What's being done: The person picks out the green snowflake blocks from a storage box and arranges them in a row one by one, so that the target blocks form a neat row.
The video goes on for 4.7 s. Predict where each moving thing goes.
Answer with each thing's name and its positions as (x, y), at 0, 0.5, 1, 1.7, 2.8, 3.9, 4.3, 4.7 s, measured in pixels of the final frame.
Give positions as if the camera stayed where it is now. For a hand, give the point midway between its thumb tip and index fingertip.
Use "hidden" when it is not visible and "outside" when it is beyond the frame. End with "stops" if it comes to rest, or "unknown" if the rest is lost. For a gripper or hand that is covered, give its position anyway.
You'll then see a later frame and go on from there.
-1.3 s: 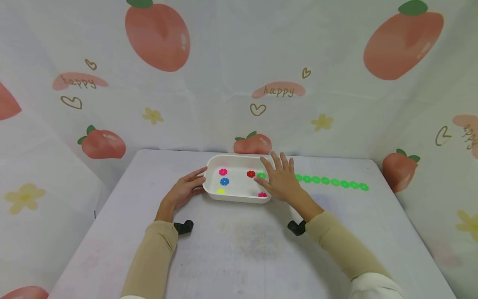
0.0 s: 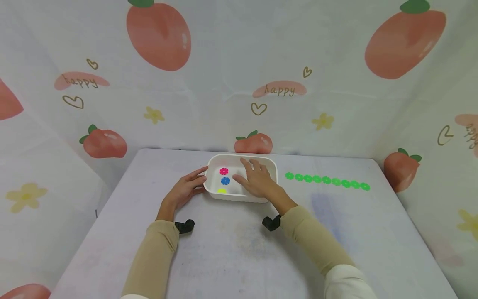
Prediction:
green snowflake block: hidden hidden hidden hidden (244, 180) (247, 167) (254, 165) (263, 164)
right hand: (236, 168) (238, 169) (232, 170) (236, 174) (237, 182) (243, 166) (251, 163) (261, 160)

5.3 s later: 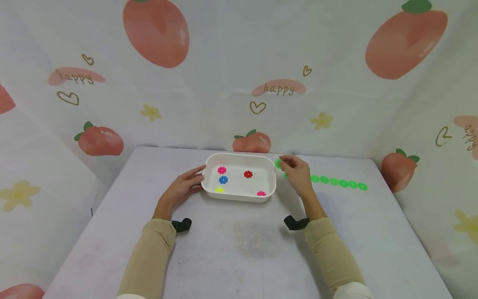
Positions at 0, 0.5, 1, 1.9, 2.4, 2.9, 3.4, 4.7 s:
green snowflake block: (279, 164) (290, 165) (303, 169) (332, 173) (346, 174) (365, 178) (372, 182) hidden
right hand: (277, 160) (289, 162) (304, 166) (335, 171) (351, 173) (369, 177) (375, 181) (366, 177)

